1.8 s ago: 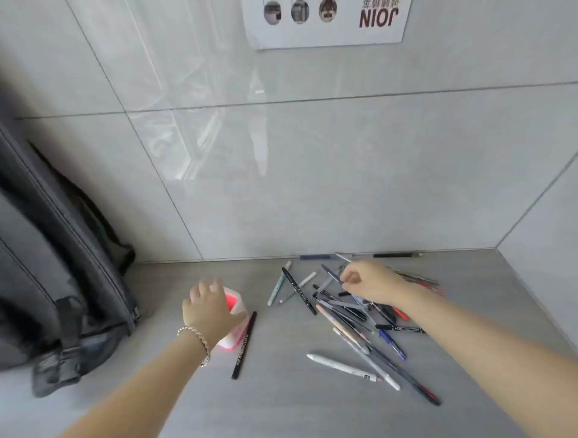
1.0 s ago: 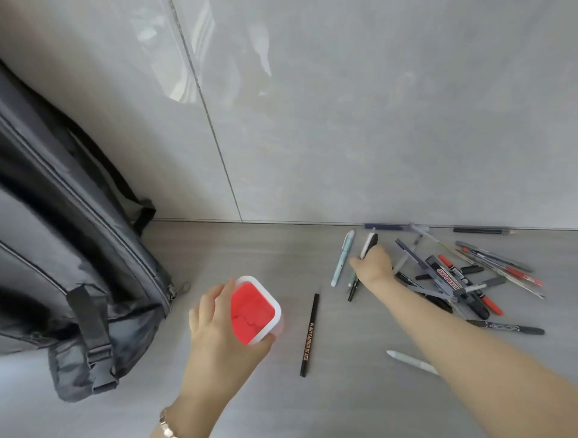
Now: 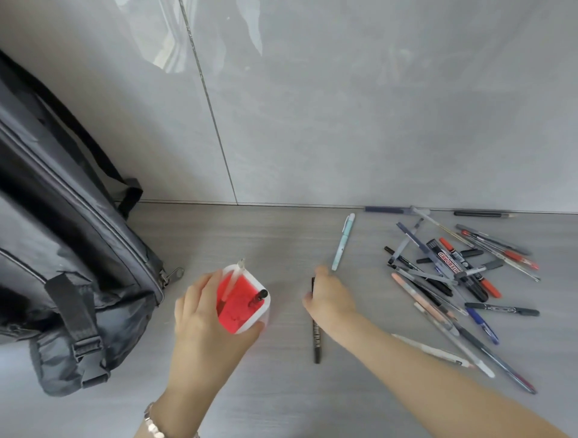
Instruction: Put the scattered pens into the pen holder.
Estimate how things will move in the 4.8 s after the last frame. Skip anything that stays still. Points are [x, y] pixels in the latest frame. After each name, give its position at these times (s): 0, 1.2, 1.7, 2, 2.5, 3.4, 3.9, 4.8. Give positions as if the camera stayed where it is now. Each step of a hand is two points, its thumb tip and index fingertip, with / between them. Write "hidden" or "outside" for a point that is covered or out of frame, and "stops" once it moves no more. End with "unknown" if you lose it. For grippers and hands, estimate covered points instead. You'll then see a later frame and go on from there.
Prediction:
white and red pen holder: [242, 302] [376, 316] [392, 354] [391, 351] [426, 351] [441, 361] [436, 357] [433, 343]
black marker with gold lettering: [315, 323] [422, 333] [498, 369] [498, 369] [498, 369] [498, 369] [498, 369] hidden
mint green pen: [343, 241] [400, 315] hidden hidden hidden hidden hidden hidden
pair of white pens: [433, 351] [433, 351] [423, 349] [429, 327] [506, 355] [439, 351] [439, 351] hidden
dark gray pen with red tip: [497, 359] [497, 359] [497, 359] [497, 359] [490, 353] [479, 342] [487, 306] [448, 327]
blue capped pen: [480, 323] [480, 323] [480, 323] [480, 323] [480, 323] [480, 323] [492, 315] [469, 324]
left hand: [264, 326]/[236, 268] [402, 353]/[375, 270] [416, 379]/[374, 301] [413, 374]/[371, 302] [444, 377]/[409, 301] [466, 389]/[419, 306] [460, 386]/[416, 308] [462, 383]/[417, 309]
right hand: [311, 289]/[317, 278] [398, 311]/[379, 296] [439, 371]/[455, 350] [451, 402]/[460, 361] [559, 376]/[559, 399] [504, 365]/[499, 353] [504, 333]/[501, 331] [457, 311]/[453, 300]

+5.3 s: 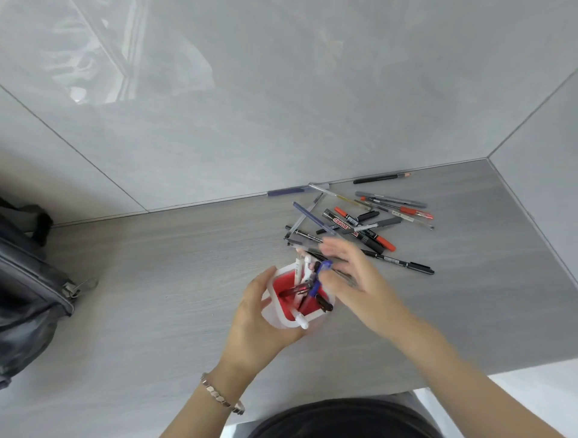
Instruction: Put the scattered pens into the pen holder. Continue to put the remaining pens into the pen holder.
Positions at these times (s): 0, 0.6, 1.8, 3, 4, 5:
white and red pen holder: [295, 298] [429, 268] [347, 311] [435, 283] [348, 301] [412, 267]
blue capped pen: [318, 280] [394, 308] stops
peach and gray pen bunch: hidden [329, 266] [305, 286] hidden hidden hidden
black pencil and clear pen bunch: hidden [335, 259] [335, 259] [342, 263] [316, 303] [406, 246]
blue pen and black marker bunch: [312, 228] [312, 228] [312, 228] [312, 228] [312, 228] [328, 235]
left hand: [317, 332]/[284, 268] [317, 247]/[320, 228] [325, 293]/[330, 280] [331, 267]/[330, 249] [332, 295]/[339, 285] [319, 237]/[330, 218]
right hand: [311, 279]/[315, 241] [403, 302]/[438, 249] [330, 346]/[345, 280] [414, 312]/[439, 264] [335, 337]/[349, 281] [392, 298]/[425, 250]

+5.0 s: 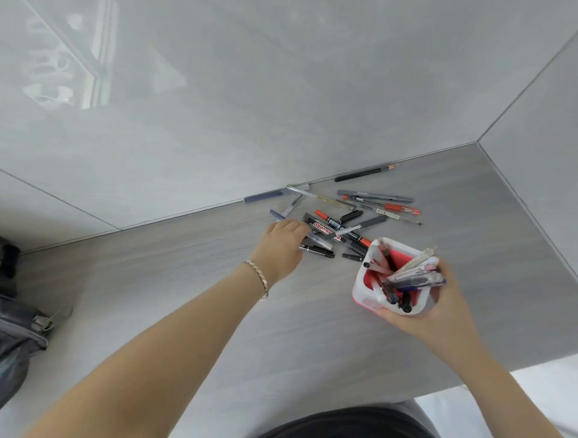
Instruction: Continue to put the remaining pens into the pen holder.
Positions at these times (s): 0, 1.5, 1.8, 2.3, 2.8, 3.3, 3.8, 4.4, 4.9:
white and red pen holder: [394, 279] [347, 320] [352, 324] [357, 323] [360, 323] [401, 294] [431, 284] [329, 301] [337, 339]
blue pen and black marker bunch: [310, 242] [292, 301] [324, 322] [336, 310] hidden hidden hidden hidden hidden
thick black marker: [331, 232] [331, 232] [331, 232] [331, 232] [331, 232] [341, 247] [352, 244] [241, 294] [352, 275]
gray capped silver pen: [362, 225] [362, 225] [362, 225] [362, 225] [362, 225] [362, 225] [370, 233] [227, 238] [363, 235]
left hand: [299, 246]/[310, 224] [306, 301]/[315, 291] [336, 317]/[320, 279] [336, 315]/[340, 277] [335, 316]/[347, 283] [337, 249]/[335, 232] [341, 252]/[335, 242] [234, 282]/[254, 281] [336, 293]/[357, 290]
right hand: [375, 312]/[407, 261] [333, 356]/[348, 301] [334, 354]/[350, 297] [337, 356]/[350, 299] [338, 359]/[354, 293] [378, 329]/[407, 273] [405, 317]/[439, 264] [321, 340]/[336, 281] [343, 260]/[393, 184]

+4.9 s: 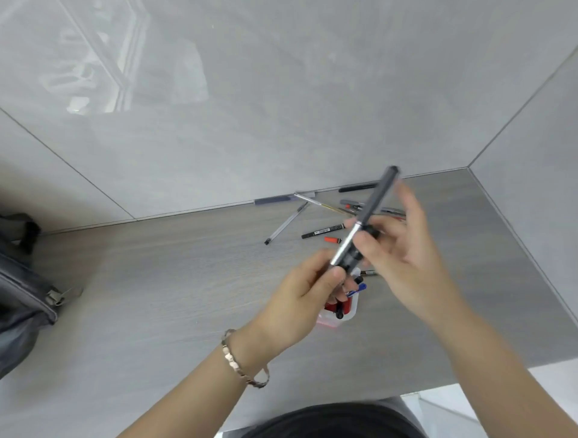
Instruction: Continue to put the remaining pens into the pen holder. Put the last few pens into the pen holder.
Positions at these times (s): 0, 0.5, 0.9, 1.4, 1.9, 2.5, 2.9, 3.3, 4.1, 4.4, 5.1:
white and red pen holder: [338, 307] [327, 293] [327, 293] [329, 293] [327, 290] [289, 273] [277, 268] [283, 276] [280, 283] stops
thick black marker: [354, 253] [372, 287] [347, 288] [350, 292] [350, 292] [350, 292] hidden hidden hidden hidden hidden
gray capped silver pen: [366, 215] [408, 253] [363, 271] [384, 279] [351, 291] [313, 274] hidden hidden hidden hidden hidden
black twin-tip marker: [369, 273] [369, 273] [369, 273] [369, 273] [369, 273] [359, 270] [356, 261] [374, 255] [328, 261] [334, 270] [300, 260]
red twin-tip marker: [334, 240] [334, 240] [334, 240] [334, 240] [334, 240] [334, 240] [351, 250] [358, 257] [311, 271] [316, 277] [304, 258]
left hand: [339, 269]/[357, 266] [330, 332]/[307, 241] [338, 328]/[319, 257] [339, 327]/[320, 263] [342, 325]/[318, 263] [304, 304]/[273, 255] [293, 296]/[260, 247] [296, 260]/[293, 231] [280, 250]/[288, 239] [278, 250]/[288, 244] [298, 295]/[281, 235]
right hand: [348, 233]/[392, 176] [368, 255]/[382, 255] [338, 267]/[354, 277] [352, 272]/[383, 244] [349, 295]/[342, 268] [389, 285]/[383, 274] [374, 264]/[370, 256] [384, 272]/[369, 257] [336, 260]/[318, 257] [346, 275]/[331, 268] [304, 239]/[300, 239]

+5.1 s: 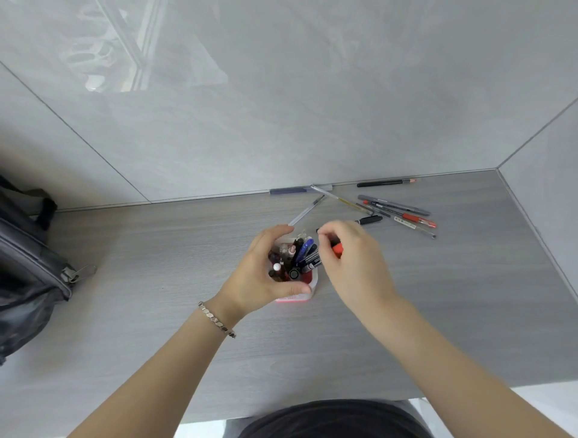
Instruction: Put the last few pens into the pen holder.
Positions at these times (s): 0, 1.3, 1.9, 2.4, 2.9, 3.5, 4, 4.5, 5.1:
white and red pen holder: [294, 275] [291, 262] [294, 263] [297, 276] [296, 276] [297, 277] [294, 270] [292, 259] [266, 240]
red twin-tip marker: [325, 256] [302, 253] stops
black marker with white label: [366, 220] [296, 207] [380, 230] [322, 236] [355, 208] [319, 261] [308, 260] stops
clear pen with black tip: [306, 210] [293, 221] [347, 230] [319, 270] [311, 269] hidden hidden hidden hidden
clear and gold pen: [341, 200] [341, 200] [341, 200] [341, 200] [341, 200] [341, 200] [341, 200] [334, 202] [298, 196]
left hand: [313, 292]/[299, 229] [304, 292]/[289, 233] [312, 283]/[298, 231] [298, 263]/[302, 244] [295, 266]/[297, 248] [298, 270]/[298, 248] [306, 293]/[294, 229] [306, 286]/[295, 226] [285, 266]/[261, 211]
right hand: [323, 235]/[318, 234] [321, 207]/[318, 208] [376, 247]/[376, 251] [326, 250]/[340, 264] [372, 233]/[356, 233] [329, 255]/[312, 242] [312, 273]/[302, 246] [360, 214]/[355, 206] [322, 200]/[320, 192]

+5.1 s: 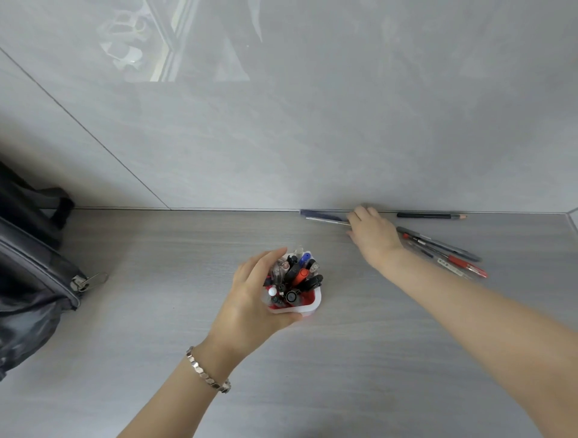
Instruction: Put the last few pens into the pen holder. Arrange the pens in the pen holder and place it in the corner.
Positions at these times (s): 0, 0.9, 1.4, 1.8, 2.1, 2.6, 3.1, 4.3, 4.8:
white and red pen holder: [294, 287] [293, 300] [293, 299] [293, 298] [293, 298] [292, 296] [292, 295] [314, 294] [321, 307]
dark blue gel pen: [325, 214] [322, 299] [311, 289] [311, 289] [311, 289] hidden hidden hidden hidden
clear and gold pen: [329, 220] [316, 285] [304, 250] [372, 268] [414, 345] [317, 287] [307, 289] [342, 296] [342, 296]
red pen and clear pen bunch: [448, 260] [448, 260] [448, 260] [448, 260] [448, 260] [448, 260] [448, 260] [447, 258] [425, 284]
left hand: [313, 320]/[293, 253] [304, 319]/[288, 257] [302, 317]/[279, 248] [303, 316]/[279, 250] [303, 319]/[280, 250] [302, 318]/[280, 251] [303, 318]/[279, 253] [325, 321]/[305, 249] [329, 315]/[321, 265]
right hand: [355, 228]/[354, 218] [336, 293]/[338, 295] [300, 266]/[308, 274] [380, 292]/[356, 278] [413, 340]/[421, 350] [307, 282]/[311, 265] [316, 276]/[312, 264] [472, 276]/[477, 263] [445, 312]/[441, 299]

